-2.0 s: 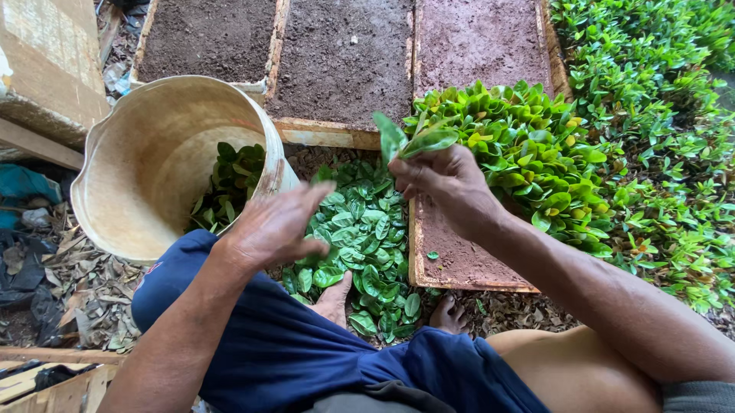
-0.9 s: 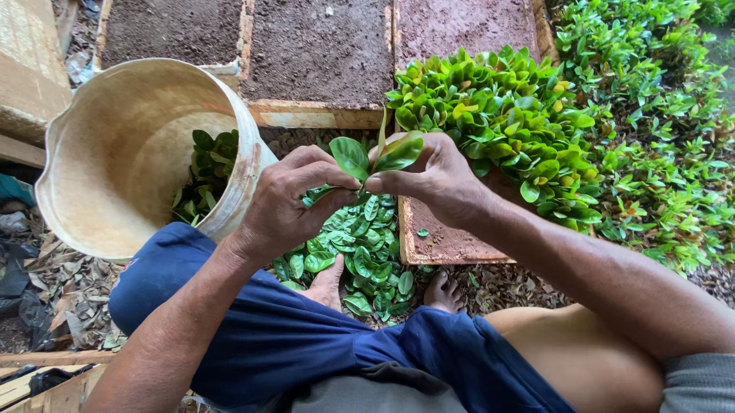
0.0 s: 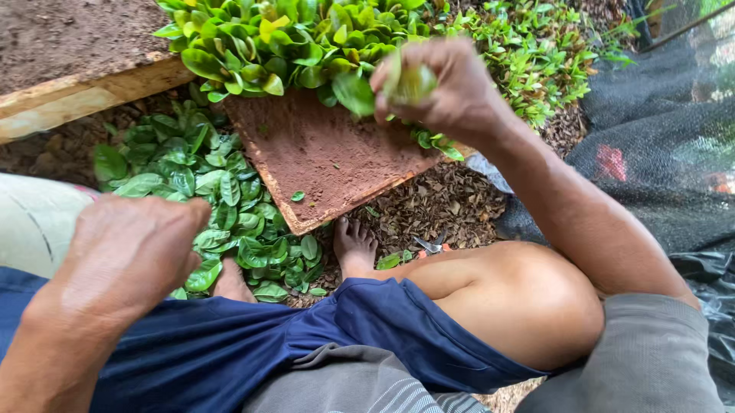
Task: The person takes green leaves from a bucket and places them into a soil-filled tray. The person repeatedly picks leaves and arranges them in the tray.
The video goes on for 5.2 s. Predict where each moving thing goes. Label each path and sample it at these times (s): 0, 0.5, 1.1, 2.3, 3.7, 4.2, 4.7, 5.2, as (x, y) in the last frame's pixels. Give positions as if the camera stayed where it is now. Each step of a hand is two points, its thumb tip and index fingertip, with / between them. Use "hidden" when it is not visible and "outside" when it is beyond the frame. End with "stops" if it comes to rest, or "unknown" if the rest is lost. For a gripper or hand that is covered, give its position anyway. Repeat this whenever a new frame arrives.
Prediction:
green leafy cutting: (390, 87) (451, 138) (444, 139) hidden hidden hidden hidden hidden
left hand: (194, 253)/(187, 234) (226, 259)/(222, 210) (225, 256)/(221, 208) outside outside outside outside outside
right hand: (384, 106)/(387, 103) (448, 145)/(451, 139) (440, 145)/(447, 145) (437, 152)/(444, 140) (54, 296)/(29, 275) outside outside (97, 153)/(104, 150)

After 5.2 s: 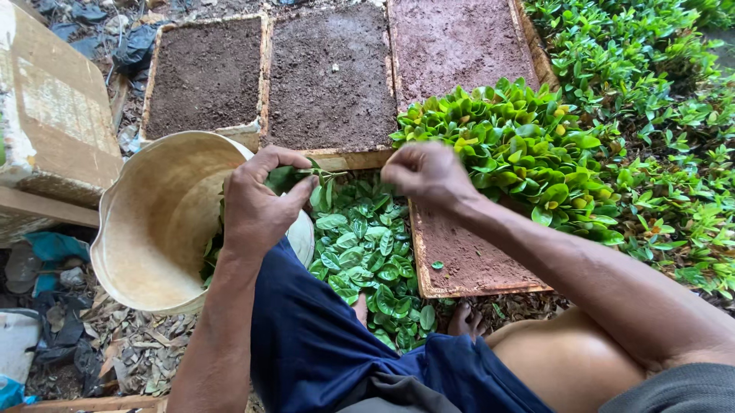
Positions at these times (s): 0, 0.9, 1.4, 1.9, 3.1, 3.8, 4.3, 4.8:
green leafy cutting: (296, 177) (291, 185) (324, 186) (388, 157) (551, 215) (562, 227) (539, 199) (536, 216)
left hand: (313, 179)/(305, 166) (302, 184)/(297, 172) (335, 192)/(330, 176) (387, 212)/(390, 162) (551, 236)/(551, 222) (562, 238)/(562, 229) (544, 207)/(546, 201) (529, 221)/(535, 215)
right hand: (383, 174)/(382, 174) (370, 251)/(375, 255) (354, 222)/(359, 186) (396, 191)/(392, 199) (578, 281)/(570, 247) (584, 282)/(574, 251) (560, 263)/(562, 245) (578, 236)/(559, 215)

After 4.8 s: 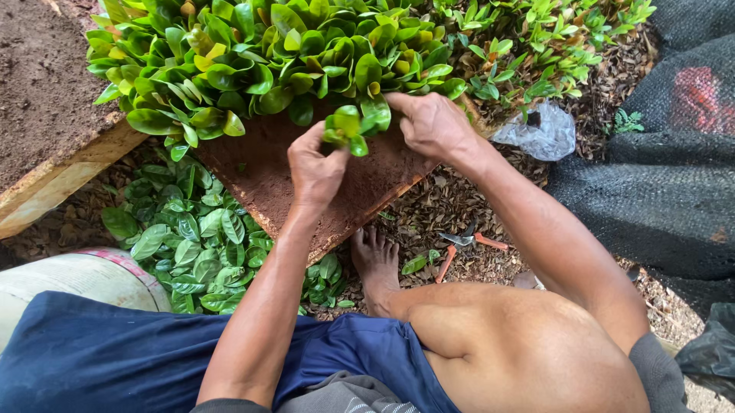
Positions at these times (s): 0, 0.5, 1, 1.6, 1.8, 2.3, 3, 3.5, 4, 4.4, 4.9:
green leafy cutting: (354, 124) (359, 100) (322, 136) (359, 115) (369, 114) (381, 110) (371, 94) (370, 106) hidden hidden hidden
left hand: (350, 135)/(351, 125) (358, 108)/(363, 100) (334, 145)/(333, 136) (355, 123)/(358, 109) (365, 118)/(363, 110) (372, 115)/(370, 108) (349, 108)/(359, 106) (369, 126)/(361, 113) outside outside (37, 364)/(37, 333)
right hand: (415, 118)/(387, 99) (405, 120)/(383, 97) (391, 125)/(364, 104) (404, 121)/(387, 106) (406, 120)/(394, 108) (408, 120)/(394, 107) (407, 121)/(386, 95) (415, 142)/(394, 82) (307, 298)/(231, 266) (387, 274)/(353, 239) (365, 263)/(330, 229)

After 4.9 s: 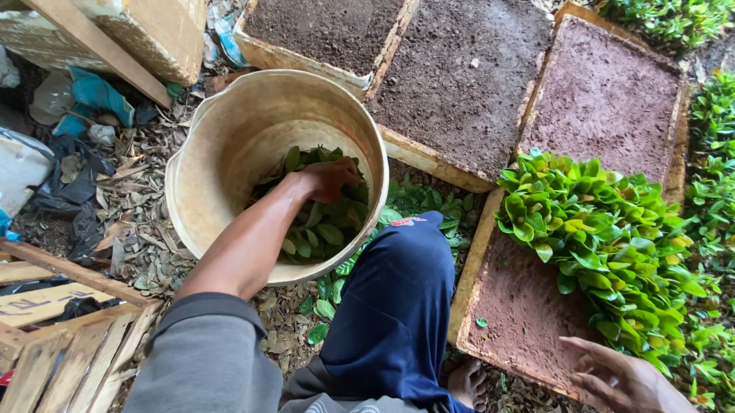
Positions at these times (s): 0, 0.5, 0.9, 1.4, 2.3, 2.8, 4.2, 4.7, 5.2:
green leafy cutting: hidden (311, 140) (579, 267) (658, 277) (534, 274) (562, 273) (592, 386) (642, 356) (660, 337)
left hand: (341, 193)/(362, 184) (336, 140)/(356, 138) (630, 299)/(664, 246) (661, 304)/(662, 277) (543, 275)/(538, 273) (579, 241)/(593, 222) (571, 373)/(584, 368) (627, 360)/(628, 355) (651, 343)/(651, 336)
right hand: (573, 382)/(562, 338) (557, 366)/(538, 323) (613, 293)/(598, 286) (674, 287)/(665, 283) (570, 269)/(559, 256) (565, 310)/(557, 269) outside/(609, 385) (658, 374)/(655, 350) (656, 374)/(650, 349)

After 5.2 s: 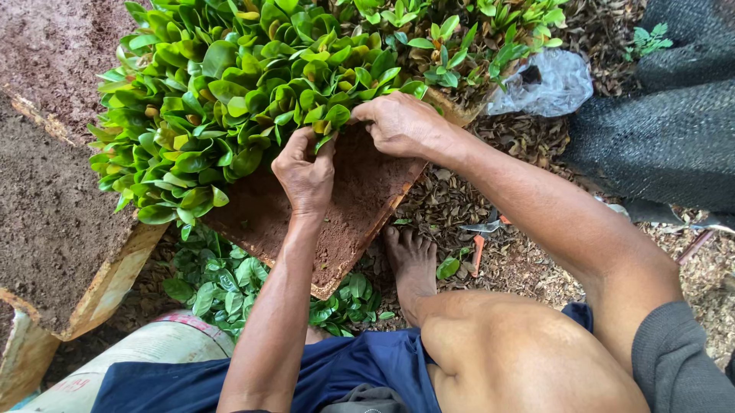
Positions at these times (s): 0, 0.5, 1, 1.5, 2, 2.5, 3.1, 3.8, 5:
left hand: (330, 133)/(324, 128) (337, 133)/(328, 123) (338, 142)/(331, 132) (274, 216)/(247, 173) outside outside/(111, 403) outside outside outside
right hand: (376, 130)/(351, 119) (376, 132)/(353, 125) (378, 136)/(357, 107) (368, 180)/(351, 150) (372, 244)/(352, 223) (379, 215)/(366, 194) outside/(67, 410) outside outside

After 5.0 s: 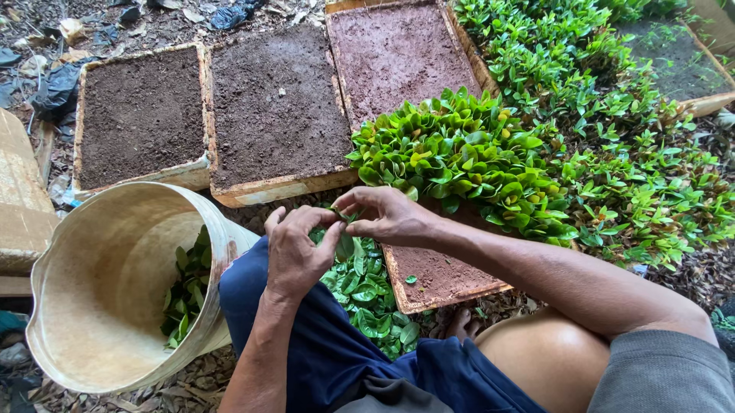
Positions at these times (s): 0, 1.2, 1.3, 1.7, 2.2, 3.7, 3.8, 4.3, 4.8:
green leafy cutting: (335, 223) (352, 198) (350, 182) (367, 189) (436, 185) (480, 199) (485, 198) (492, 198) (488, 203)
left hand: (341, 225)/(336, 219) (323, 217)/(325, 208) (333, 221)/(333, 209) (376, 209)/(376, 193) (448, 202)/(448, 193) (479, 206)/(480, 195) (481, 205)/(483, 194) (480, 203)/(480, 196) (467, 208)/(470, 204)
right hand: (345, 228)/(333, 203) (348, 208)/(343, 194) (356, 204)/(349, 194) (394, 206)/(381, 197) (482, 250)/(470, 217) (500, 234)/(492, 214) (501, 235)/(492, 215) (500, 235)/(497, 231) (500, 235)/(495, 227)

